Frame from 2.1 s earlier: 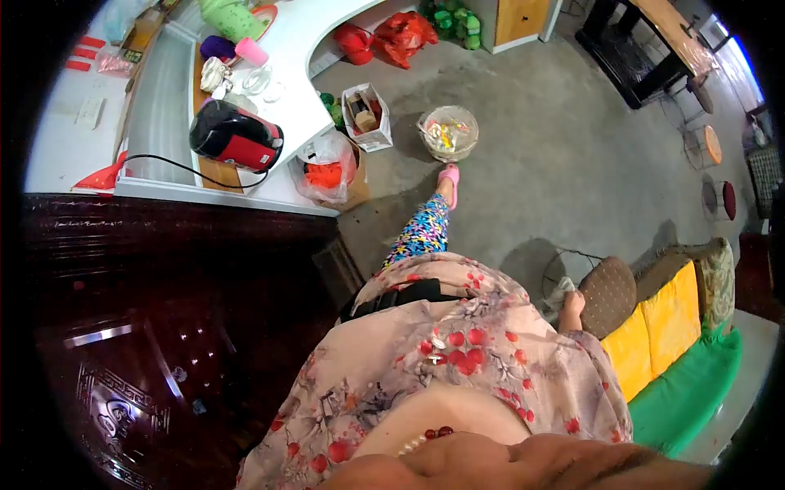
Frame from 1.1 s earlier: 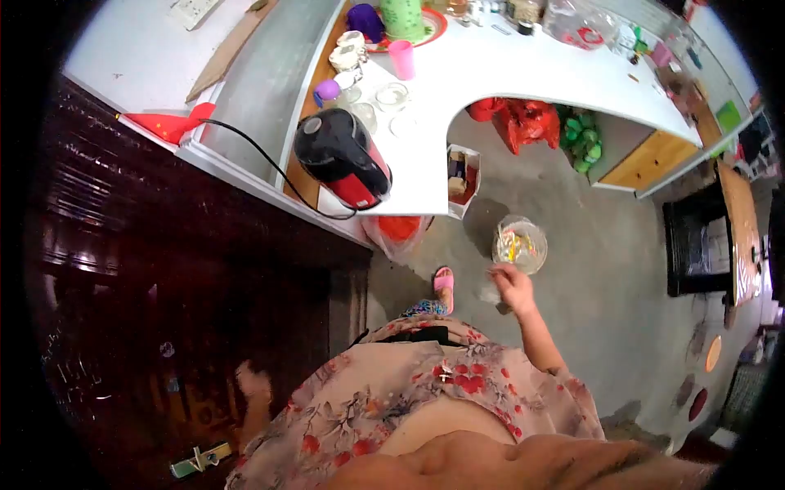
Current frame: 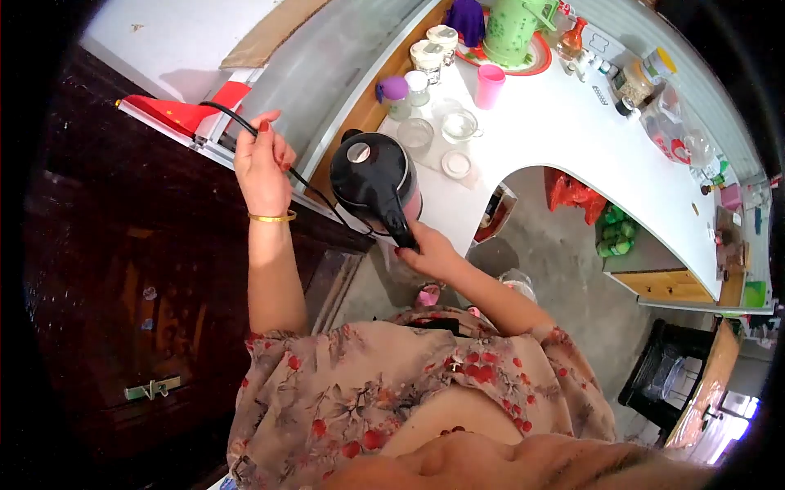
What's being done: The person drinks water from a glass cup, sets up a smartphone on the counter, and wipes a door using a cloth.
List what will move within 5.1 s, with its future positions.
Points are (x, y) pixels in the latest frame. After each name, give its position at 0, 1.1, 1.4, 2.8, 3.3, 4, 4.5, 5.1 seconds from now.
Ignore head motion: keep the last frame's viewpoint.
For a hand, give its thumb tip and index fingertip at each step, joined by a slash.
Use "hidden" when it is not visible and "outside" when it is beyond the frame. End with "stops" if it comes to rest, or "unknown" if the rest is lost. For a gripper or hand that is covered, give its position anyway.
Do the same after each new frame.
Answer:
black and red electric kettle with base and cord: (374, 181) (374, 183) (372, 184) (390, 194) (408, 216) (409, 215) (443, 203) (632, 222)
left hand: (266, 125)/(276, 114) (227, 112)/(229, 90) (241, 84)/(246, 55) (346, 234)/(353, 228) (378, 234)/(391, 235) (392, 239)/(408, 240) (411, 235)/(426, 239) (543, 228)/(559, 234)
right hand: (403, 252)/(406, 232) (409, 254)/(407, 232) (409, 255)/(408, 234) (423, 262)/(428, 242) (448, 279)/(455, 262) (450, 281)/(457, 265) (488, 292)/(497, 274) (644, 320)/(650, 310)

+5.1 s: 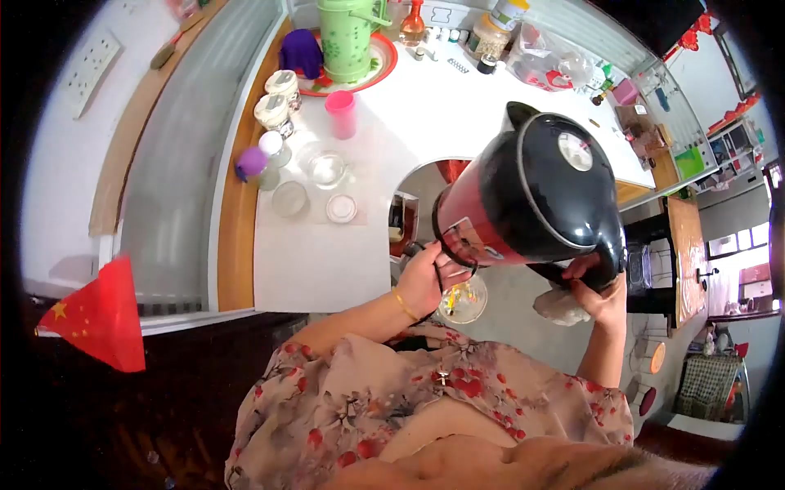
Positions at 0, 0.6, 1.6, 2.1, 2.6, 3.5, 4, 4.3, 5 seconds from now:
black and red electric kettle with base and cord: (530, 191) (530, 95) (491, 83) (477, 77) (497, 86) stops
clear glass mug with handle: (326, 169) (326, 169) (326, 169) (326, 169) (326, 169) (326, 169) (326, 169) (333, 165) (369, 142)
grey cloth: (559, 306) (553, 164) (512, 131) (505, 126) (516, 135) (520, 149) (520, 234) (513, 257) (513, 291)
left hand: (443, 238)/(462, 235) (473, 108)/(484, 111) (463, 101)/(470, 107) (432, 109)/(430, 112) (405, 157)/(405, 152) (372, 180)/(361, 178) (360, 160)/(352, 158) (353, 174)/(359, 176) (363, 173)/(376, 180)
right hand: (581, 281)/(584, 270) (560, 148)/(561, 144) (514, 112)/(516, 110) (506, 104)/(508, 101) (523, 110)/(524, 110) (523, 121)/(532, 114) (529, 204)/(527, 196) (522, 229)/(520, 222) (521, 268)/(522, 266)

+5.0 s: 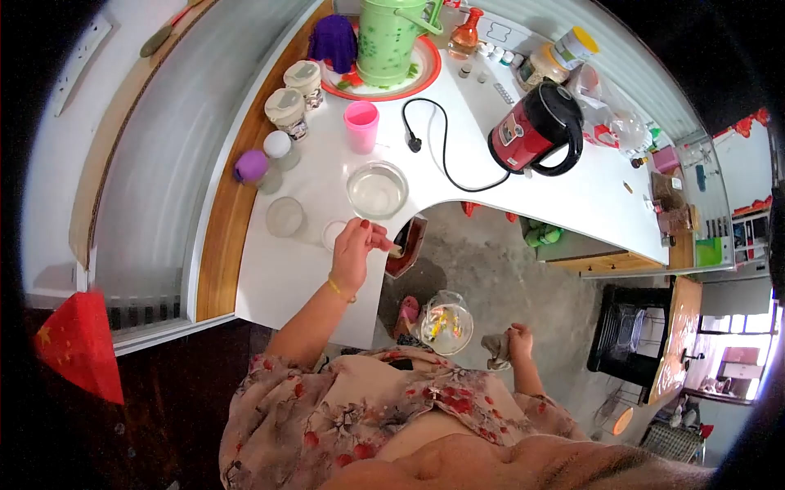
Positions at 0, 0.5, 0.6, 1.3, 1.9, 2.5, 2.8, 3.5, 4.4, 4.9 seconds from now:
clear glass mug with handle: (377, 191) (452, 296) (464, 323) (486, 399) (499, 413) (421, 235) (371, 191) (332, 164) (327, 178) hidden
grey cloth: (495, 349) (483, 367) hidden hidden hidden (485, 377) (487, 384) (482, 412) (478, 455) (510, 470)
left hand: (363, 223)/(377, 232) (377, 332)/(405, 338) (377, 360)/(410, 364) (398, 458)/(423, 437) (411, 472)/(427, 455) (386, 266)/(395, 281) (358, 218)/(361, 233) (329, 186)/(330, 199) (331, 213)/(331, 204) (499, 349)/(485, 336)
right hand: (510, 329)/(512, 326) (497, 351)/(500, 350) (496, 352)/(499, 351) (495, 356)/(497, 355) (497, 358)/(498, 356) (501, 366)/(501, 364) (502, 375)/(503, 373) (501, 405)/(502, 403) (495, 454)/(493, 452) (521, 471)/(518, 469)

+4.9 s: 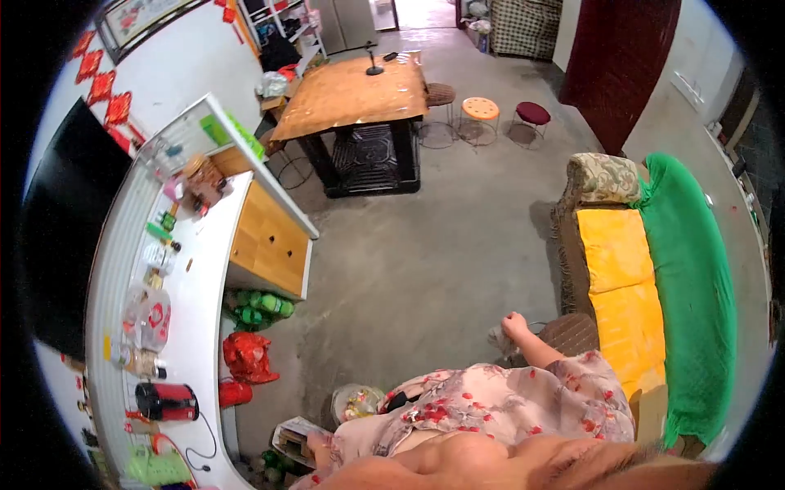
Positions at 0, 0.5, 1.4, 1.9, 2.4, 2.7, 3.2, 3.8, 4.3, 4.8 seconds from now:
grey cloth: (499, 338) (424, 214) (462, 96) (448, 88) hidden hidden hidden hidden hidden hidden
pink box: hidden hidden (418, 80) (418, 80) (419, 78) (417, 85) (417, 90) (420, 90) (422, 88) (437, 94)
black smartphone: hidden hidden (425, 81) (425, 81) (424, 80) (421, 89) (420, 91) (434, 85) (452, 80) (452, 74)
left hand: (311, 424)/(310, 427) (413, 197)/(425, 200) (451, 86)/(459, 90) (444, 80)/(438, 80) (429, 76)/(417, 76) (424, 78)/(415, 79) (422, 82)/(413, 81) (423, 81)/(415, 83) (426, 79)/(420, 82) (443, 85)/(429, 88)
right hand: (501, 322)/(502, 322) (437, 205)/(430, 198) (502, 92)/(497, 93) (467, 69)/(466, 69) (432, 67)/(430, 60) (425, 72)/(421, 63) (424, 74)/(419, 67) (432, 70)/(431, 61) (447, 67)/(445, 58) (450, 60)/(440, 52)

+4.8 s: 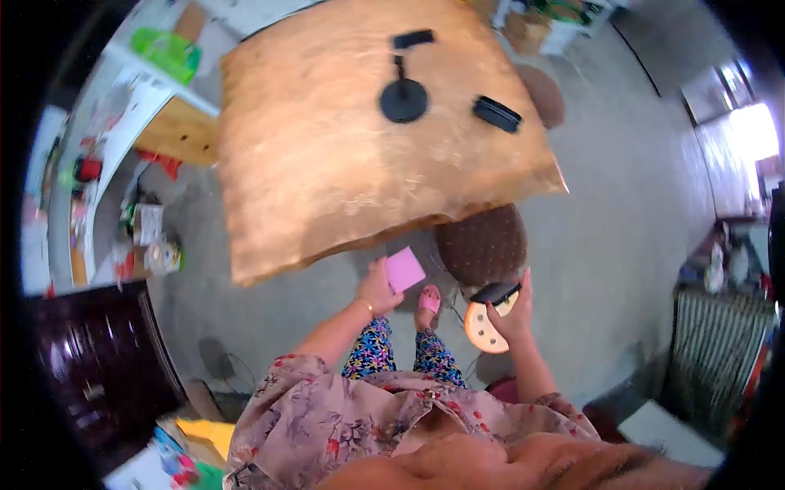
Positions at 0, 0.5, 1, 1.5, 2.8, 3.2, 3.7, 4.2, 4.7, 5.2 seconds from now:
pink box: (404, 269) (242, 364) (185, 410) (156, 384) (74, 304) (70, 281) (73, 271) stops
black smartphone: (495, 293) (349, 316) (174, 321) (125, 283) (77, 278) (73, 272) (74, 273) (76, 273) (78, 272) (82, 268)
left hand: (399, 291)/(383, 258) (248, 379)/(228, 368) (190, 417)/(181, 416) (158, 388)/(155, 395) (78, 307)/(75, 308) (74, 284)/(72, 283) (76, 273)/(74, 269) (74, 273)/(70, 266) (78, 281)/(77, 278) (79, 278)/(77, 274)
right hand: (489, 304)/(528, 269) (313, 354)/(304, 302) (146, 351)/(123, 314) (107, 299)/(95, 276) (69, 286)/(64, 274) (67, 280)/(61, 268) (68, 280)/(63, 269) (71, 280)/(66, 268) (72, 278)/(68, 265) (74, 273)/(73, 261)

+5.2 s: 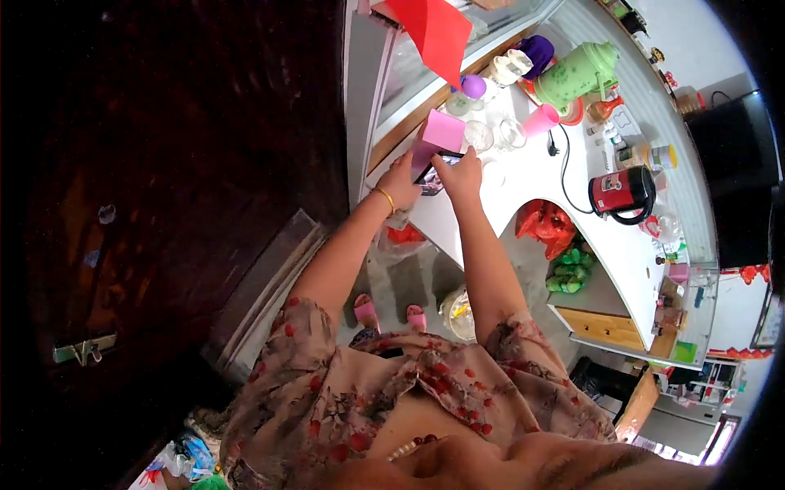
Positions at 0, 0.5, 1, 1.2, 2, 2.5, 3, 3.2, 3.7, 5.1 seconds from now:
grey cloth: hidden hidden hidden hidden hidden (344, 284) (319, 319) (316, 332) (317, 335) (318, 375)
black smartphone: (437, 174) (423, 168) (419, 164) (417, 164) stops
left hand: (416, 187)/(409, 150) (408, 172)/(412, 138) (405, 170)/(403, 134) (398, 178)/(391, 141) (371, 234)/(366, 197) (355, 259)/(343, 232) (325, 297)/(314, 274) (322, 310)/(310, 289) (319, 313)/(307, 293) (311, 353)/(296, 335)
right hand: (434, 160)/(470, 151) (419, 150)/(447, 147) (416, 146)/(449, 145) (417, 145)/(463, 137) (412, 142)/(461, 127) (427, 156)/(460, 132) (425, 200)/(413, 171) (425, 196)/(411, 167) (427, 192)/(412, 165) (630, 457)/(653, 458)

